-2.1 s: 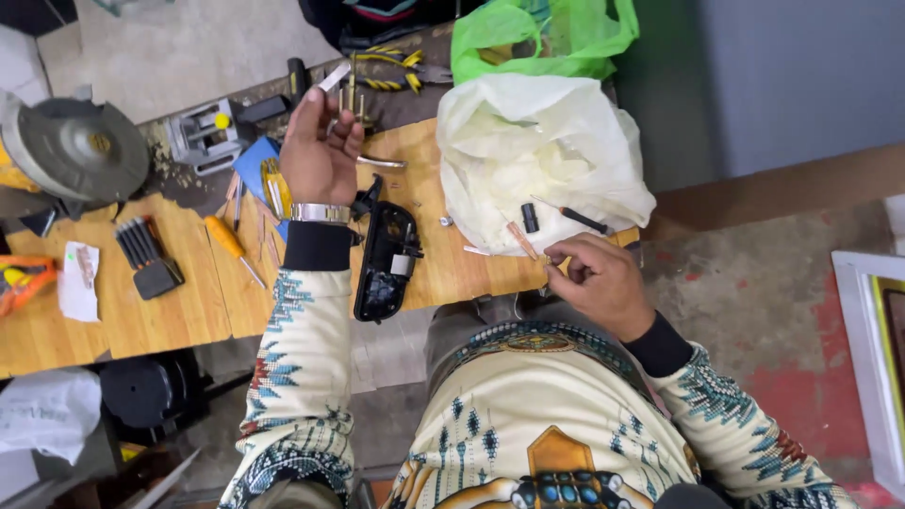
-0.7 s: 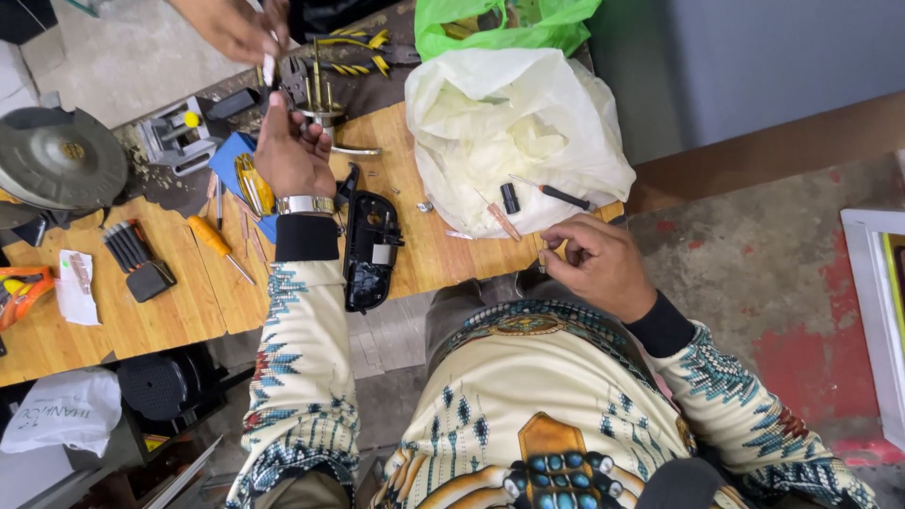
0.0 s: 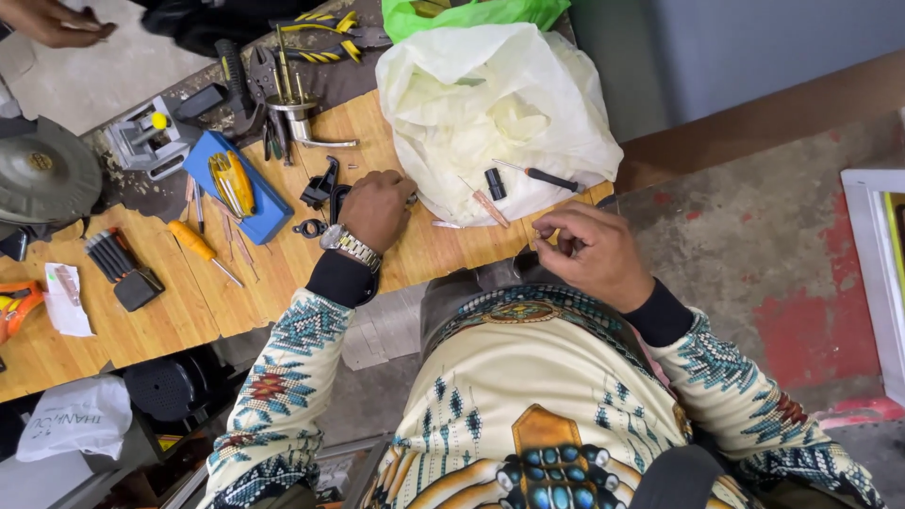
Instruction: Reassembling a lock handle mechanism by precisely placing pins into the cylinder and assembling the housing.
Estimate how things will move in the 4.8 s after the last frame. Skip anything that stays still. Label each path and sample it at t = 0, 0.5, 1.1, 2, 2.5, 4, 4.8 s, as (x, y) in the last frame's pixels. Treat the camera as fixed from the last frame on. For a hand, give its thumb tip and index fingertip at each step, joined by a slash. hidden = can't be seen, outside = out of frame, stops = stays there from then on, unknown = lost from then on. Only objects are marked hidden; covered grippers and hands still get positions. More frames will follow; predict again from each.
small silver lock cylinder: (412, 198) (413, 201) (415, 206) (462, 246) (465, 243) (469, 237) (474, 235)
left hand: (403, 214)/(406, 195) (405, 204)/(409, 202) (427, 217)/(429, 197) (477, 252)/(475, 227) (481, 250)/(480, 227) (485, 238)/(479, 218) (486, 237)/(480, 215)
right hand: (537, 240)/(537, 228) (538, 239)/(537, 227) (519, 241)/(519, 227) (490, 252)/(486, 230) (491, 240)/(489, 230) stops

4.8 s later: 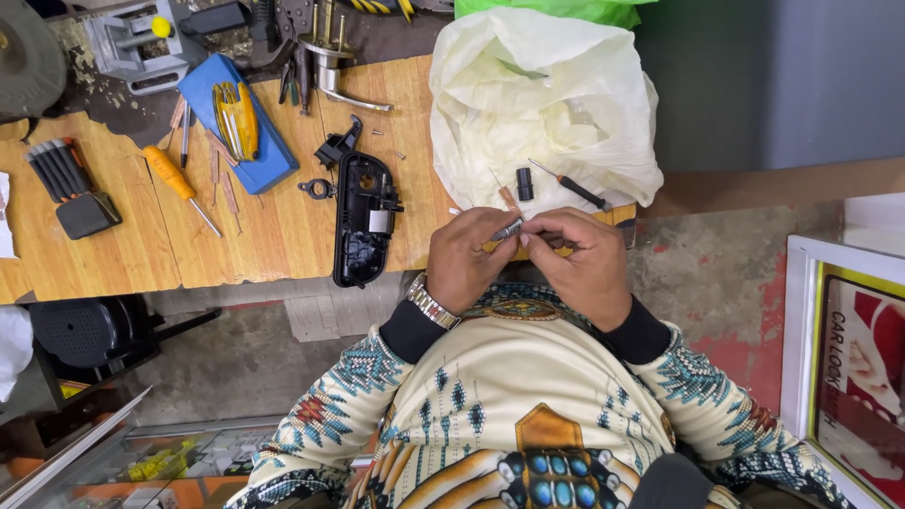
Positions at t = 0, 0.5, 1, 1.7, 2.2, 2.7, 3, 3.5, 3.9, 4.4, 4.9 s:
small silver lock cylinder: (506, 230) (510, 230) (514, 231) (510, 243) (509, 249) (504, 242) (494, 250) (491, 252) (484, 253) (446, 269) (387, 281)
thin flat metal pick: (455, 211) (455, 211) (455, 211) (455, 211) (455, 211) (455, 211) (455, 211) (455, 211) (455, 211) (455, 211) (434, 232)
left hand: (517, 235)/(516, 212) (517, 236)/(518, 215) (517, 237)/(519, 217) (526, 251)/(523, 226) (533, 253)/(530, 231) (521, 255)/(516, 226) (503, 262)/(503, 235) (485, 248)/(494, 251) (478, 250)/(481, 251) (438, 269)/(444, 263) (376, 281)/(394, 273)
right hand: (523, 234)/(524, 224) (528, 233)/(533, 226) (522, 235)/(535, 231) (541, 225)/(562, 222) (526, 236)/(546, 230) (529, 258)/(524, 227) (513, 258)/(506, 233) (500, 255)/(497, 241) (487, 251)/(484, 238) (462, 213)/(462, 205) (460, 207)/(474, 212)

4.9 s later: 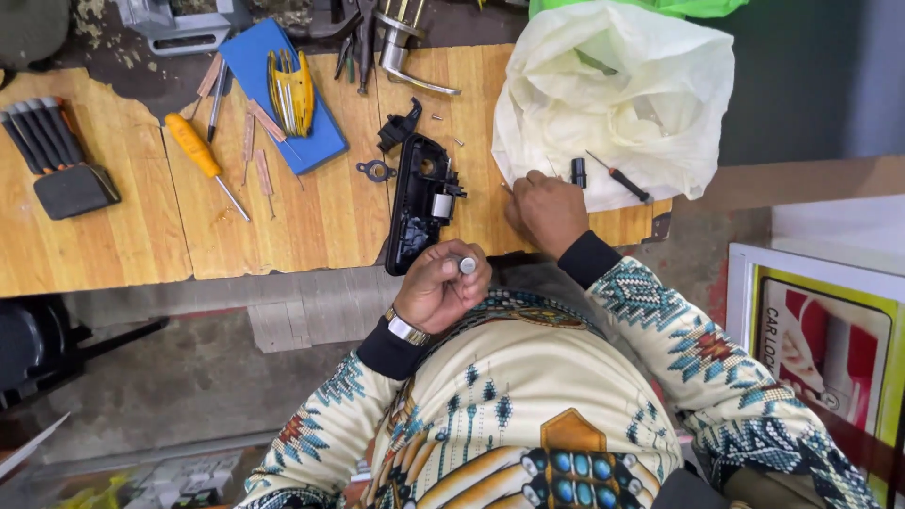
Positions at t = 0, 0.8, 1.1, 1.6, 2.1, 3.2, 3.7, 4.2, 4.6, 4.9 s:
small silver lock cylinder: (467, 264) (491, 257) (487, 276) (496, 299) (506, 308) (517, 279) (517, 273) (495, 221) (488, 205) (483, 194)
thin flat metal pick: (510, 216) (508, 262) (517, 288) (542, 330) (556, 336) (540, 285) (547, 275) (527, 212) (505, 217) (508, 218)
left hand: (457, 264)/(473, 257) (483, 258)/(496, 248) (485, 285)/(498, 266) (501, 316)/(512, 293) (518, 327)/(526, 303) (523, 290)/(535, 270) (523, 283)/(531, 262) (501, 223)/(503, 210) (488, 204)/(478, 204) (480, 200)/(475, 194)
right hand: (513, 197)/(526, 202) (524, 268)/(525, 265) (529, 296)/(524, 294) (525, 328)/(526, 310) (559, 347)/(550, 316) (552, 291)/(539, 322) (564, 276)/(547, 280) (548, 221)/(537, 226) (532, 219)/(534, 231) (536, 223)/(535, 231)

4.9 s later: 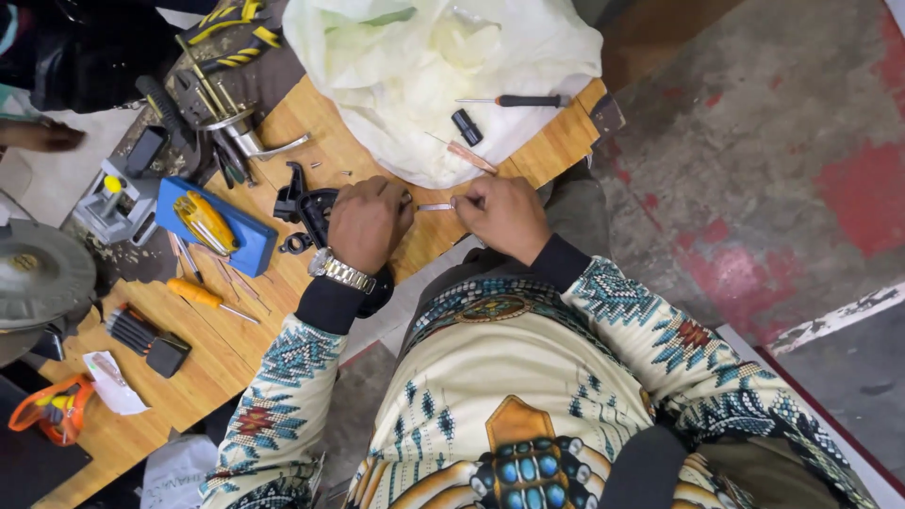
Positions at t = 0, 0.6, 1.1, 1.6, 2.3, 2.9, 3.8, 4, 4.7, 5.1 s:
left hand: (408, 204)/(398, 202) (410, 205)/(398, 203) (413, 206)/(398, 201) (348, 268)/(329, 251) (391, 359)/(393, 366) (211, 373)/(257, 365) (217, 370)/(259, 375) (216, 368)/(260, 380) stops
right hand: (457, 202)/(467, 206) (458, 204)/(467, 208) (458, 205)/(470, 211) (460, 204)/(473, 211) (521, 184)/(526, 177) (634, 47)/(631, 48) (678, 74)/(662, 87) (651, 131)/(669, 94) (634, 68)/(626, 70) (627, 63)/(617, 77)

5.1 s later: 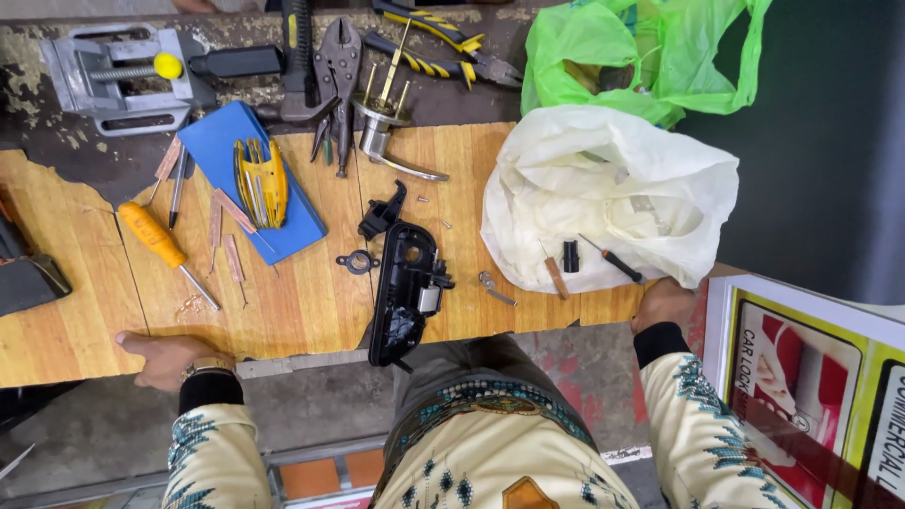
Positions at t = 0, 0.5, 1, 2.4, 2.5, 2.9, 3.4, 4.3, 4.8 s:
right hand: (674, 274)/(662, 277) (643, 317)/(663, 300) (644, 320)/(666, 302) (642, 319)/(662, 299) (640, 316)/(663, 293) (638, 317)/(668, 291) (639, 317)/(661, 294) (641, 310)/(655, 298) (637, 310)/(652, 298)

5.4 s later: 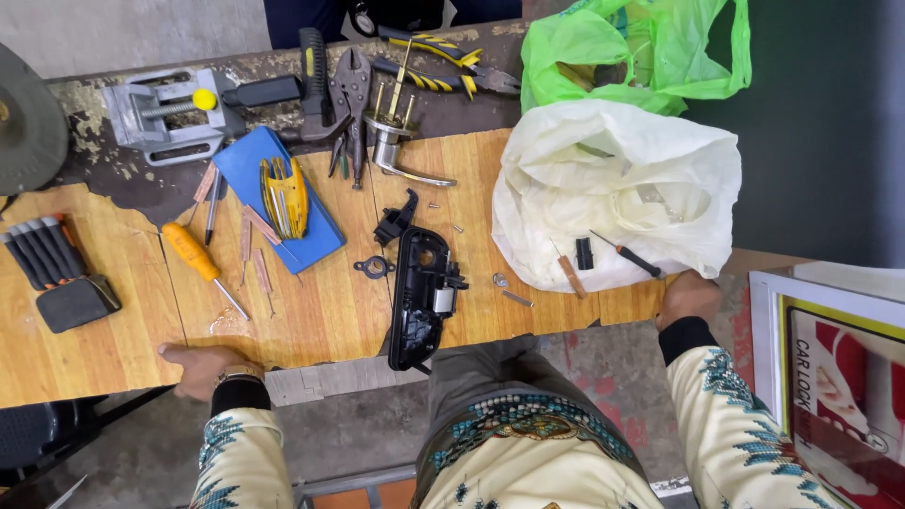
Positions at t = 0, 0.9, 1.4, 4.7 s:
right hand: (692, 280)/(681, 277) (672, 275)/(667, 281) (693, 285)/(680, 279) (673, 257)/(670, 253)

